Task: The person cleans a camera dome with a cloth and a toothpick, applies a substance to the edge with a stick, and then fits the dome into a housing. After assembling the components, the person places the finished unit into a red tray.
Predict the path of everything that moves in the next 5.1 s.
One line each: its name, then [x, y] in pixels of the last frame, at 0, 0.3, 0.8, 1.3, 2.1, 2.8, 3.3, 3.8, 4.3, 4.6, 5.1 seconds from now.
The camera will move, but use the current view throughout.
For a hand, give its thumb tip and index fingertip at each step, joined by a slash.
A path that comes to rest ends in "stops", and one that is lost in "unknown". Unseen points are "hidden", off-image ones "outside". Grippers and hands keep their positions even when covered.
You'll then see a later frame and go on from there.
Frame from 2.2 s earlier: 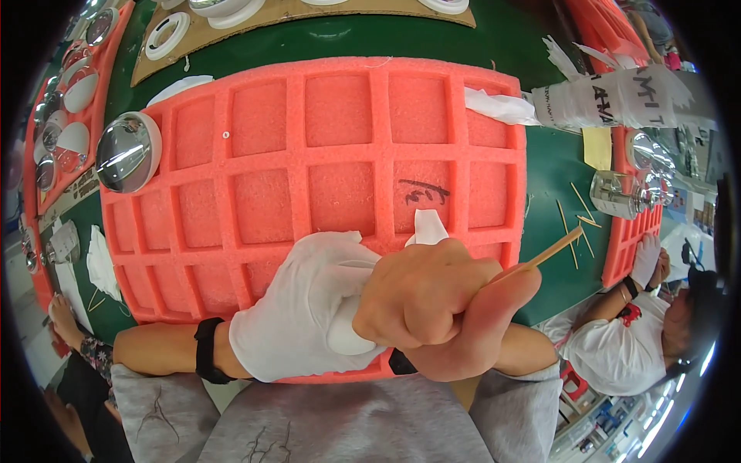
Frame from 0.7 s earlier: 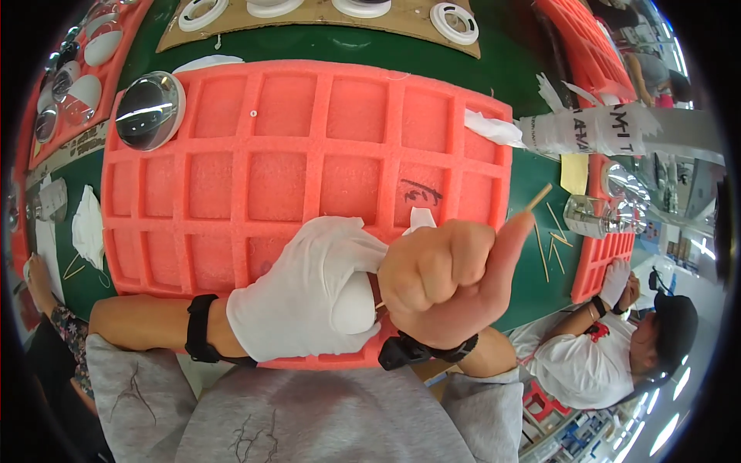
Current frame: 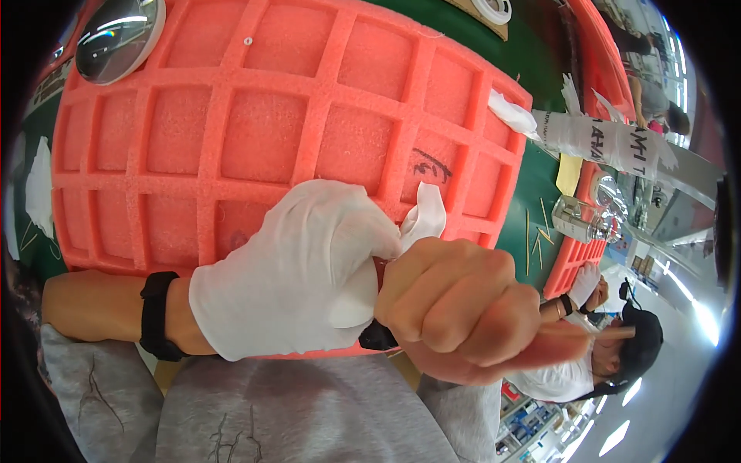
white and clear camera dome: [357, 296] [357, 293] [359, 289] [360, 292] [359, 274] [345, 260] [362, 272] [368, 275] [349, 276] [348, 272] [353, 267]
long thin wooden stick: [567, 333] [390, 298] [474, 321] [563, 338] [403, 349] [385, 271] [411, 282] [417, 292] [387, 271] [388, 265] [385, 243]
left hand: [358, 278]/[385, 248] [364, 293]/[394, 252] [358, 291]/[390, 254] [369, 276]/[388, 254] [368, 294]/[402, 251] [350, 289]/[378, 239] [368, 292]/[378, 259] [373, 295]/[382, 251] [359, 291]/[374, 280] [354, 281]/[383, 274] [372, 259]/[395, 228]
right hand: [582, 333]/[472, 347] [576, 265]/[491, 311] [581, 313]/[477, 334] [586, 323]/[471, 335] [392, 307]/[396, 292] [375, 281]/[401, 275] [389, 299]/[405, 284] [401, 304]/[419, 293] [395, 277]/[417, 278] [399, 269]/[424, 267] [408, 263]/[428, 255]

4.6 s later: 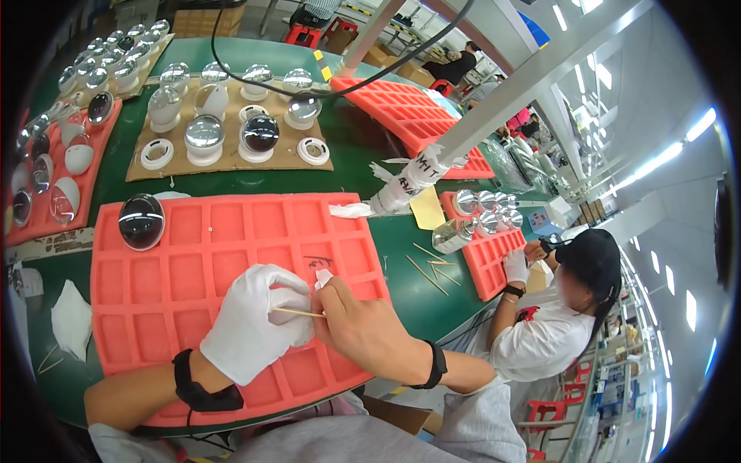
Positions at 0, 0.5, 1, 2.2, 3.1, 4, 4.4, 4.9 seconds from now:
white and clear camera dome: [289, 318] [294, 321] [296, 321] [297, 318] [278, 315] [271, 314] [284, 310] [301, 311]
long thin wooden stick: [313, 314] [303, 299] [320, 285] [326, 235] [318, 231] [321, 237] [331, 244] [331, 244]
left hand: [297, 326]/[304, 310] [302, 313]/[303, 290] [302, 309]/[302, 301] [293, 329]/[294, 323] [285, 328]/[253, 334] [265, 324]/[255, 325] [286, 333]/[267, 332] [306, 334]/[287, 326]
right hand: [320, 314]/[328, 303] [322, 307]/[323, 293] [323, 299]/[322, 288] [330, 248]/[331, 252] [328, 247]/[321, 248] [330, 250]/[318, 259] [357, 286]/[340, 252] [311, 347]/[277, 258]

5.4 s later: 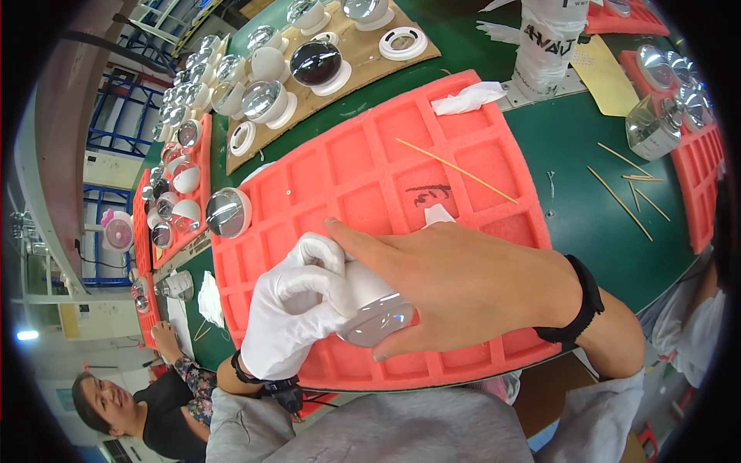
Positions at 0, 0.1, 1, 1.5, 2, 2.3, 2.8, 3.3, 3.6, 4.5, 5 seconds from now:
white and clear camera dome: [373, 306] [374, 307] [375, 312] [383, 303] [368, 280] [372, 288] [378, 284] [376, 292] stops
long thin wooden stick: [459, 169] [459, 169] [459, 169] [459, 169] [459, 169] [458, 170] [422, 291] [432, 346] [421, 348] [405, 353] [423, 348]
left hand: [352, 320]/[344, 310] [351, 319]/[345, 309] [349, 309]/[347, 306] [361, 308]/[342, 304] [364, 301]/[354, 296] [359, 300]/[353, 297] [379, 268]/[388, 266] [382, 275]/[391, 270] [381, 274]/[386, 269] [375, 269]/[385, 265] [372, 264]/[389, 262]
right hand: [390, 345]/[342, 226] [390, 348]/[343, 226] [392, 362]/[345, 232] [401, 350]/[370, 252] [458, 182]/[458, 161] [477, 182]/[477, 167] [457, 296]/[470, 286] [419, 321]/[428, 324] [417, 311]/[414, 303] [406, 296]/[398, 303] [408, 300]/[396, 298]

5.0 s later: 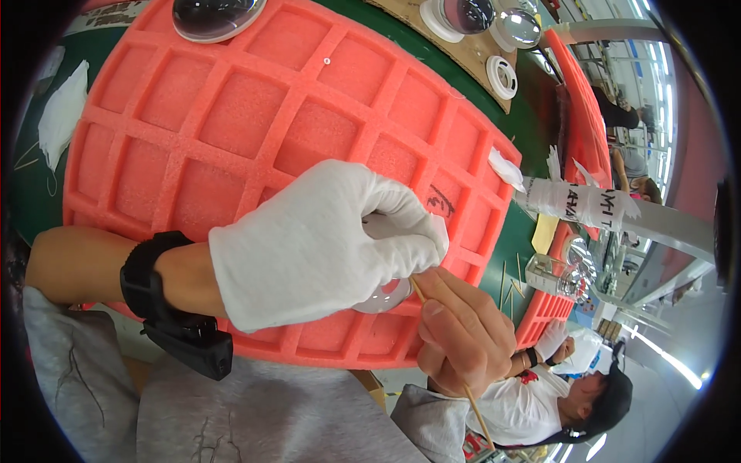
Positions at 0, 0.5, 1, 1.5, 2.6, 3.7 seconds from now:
white and clear camera dome: [384, 273] [379, 272] [371, 275] [378, 275] [367, 280] [381, 270]
long thin wooden stick: [452, 357] [458, 348] [466, 342] [468, 342] [505, 292] [469, 192]
left hand: [426, 254]/[425, 256] [423, 242]/[420, 246] [420, 241]/[415, 248] [425, 249]/[423, 253] [379, 276]/[391, 278] [371, 307]/[362, 285]
right hand: [413, 297]/[434, 301] [402, 302]/[434, 283] [413, 307]/[436, 286] [414, 301]/[432, 279] [486, 261]/[486, 237] [362, 308]/[366, 225]

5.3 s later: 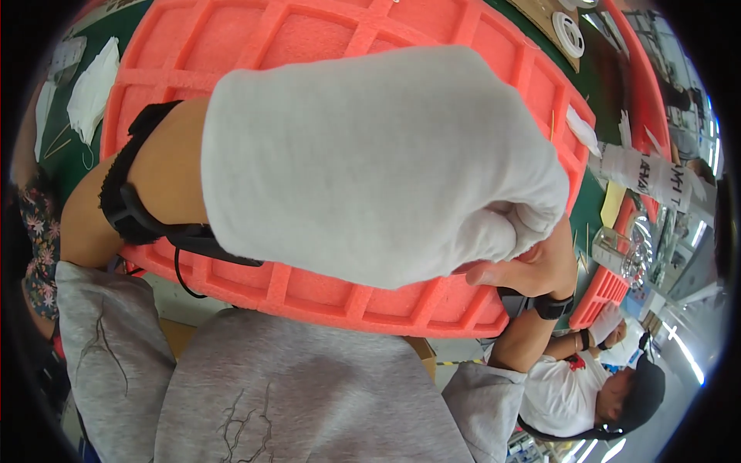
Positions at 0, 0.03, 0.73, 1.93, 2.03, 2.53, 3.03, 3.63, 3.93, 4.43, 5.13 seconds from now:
white and clear camera dome: [492, 249] [491, 249] hidden [466, 256] [462, 251] [451, 220] [453, 221] [460, 233] [444, 249] [446, 252] [437, 255]
long thin wooden stick: [552, 130] [552, 130] [552, 130] [552, 130] [552, 130] [552, 130] [552, 130] [552, 130] [552, 130] [584, 178] [479, 257]
left hand: [472, 231]/[481, 236] [477, 234]/[481, 240] [280, 188]/[315, 148] [405, 217]/[420, 213] [445, 228]/[458, 228] [464, 199]/[476, 180] [468, 157]/[470, 145] [445, 233]/[492, 191] [395, 270]/[476, 217] [419, 290]/[499, 242] [422, 274]/[479, 237]
right hand: [449, 289]/[442, 177] [448, 290]/[438, 179] [452, 304]/[440, 191] [454, 293]/[450, 167] [459, 288]/[453, 162] [458, 289]/[453, 165] [452, 285]/[456, 165] [553, 169]/[557, 145] [548, 165]/[562, 165] [573, 194]/[571, 187] [481, 269]/[508, 256]

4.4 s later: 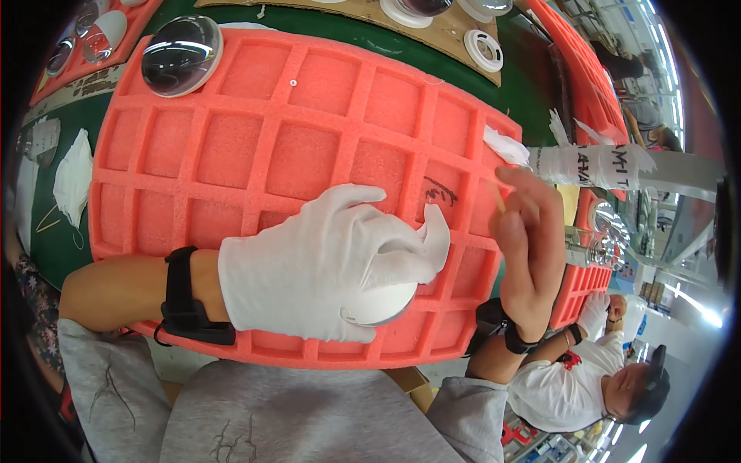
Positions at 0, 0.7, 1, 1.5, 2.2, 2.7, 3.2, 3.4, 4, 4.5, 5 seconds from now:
white and clear camera dome: [380, 296] [371, 300] [372, 309] [385, 314] [383, 313] [385, 296] [389, 305] [384, 315] [383, 316] [381, 316] [383, 307]
long thin wooden stick: [500, 203] [407, 297] [539, 275] [525, 246] [454, 286] [404, 310] [405, 312] [401, 316] [398, 321] [393, 321] [388, 322]
left hand: [364, 331]/[424, 281] [364, 317]/[405, 279] [366, 318]/[403, 277] [374, 314]/[404, 279] [371, 312]/[404, 277] [362, 306]/[390, 274] [361, 314]/[400, 284] [358, 316]/[397, 284] [375, 313]/[412, 278] [378, 313]/[414, 278] [369, 316]/[405, 274]
right hand: [492, 220]/[490, 213] [414, 306]/[437, 291] [413, 319]/[431, 308] [420, 327]/[430, 309] [422, 326]/[431, 307] [414, 313]/[426, 302] [426, 317]/[426, 309] [424, 324]/[419, 312] [422, 330]/[418, 312] [417, 338]/[422, 315] [409, 331]/[417, 314]

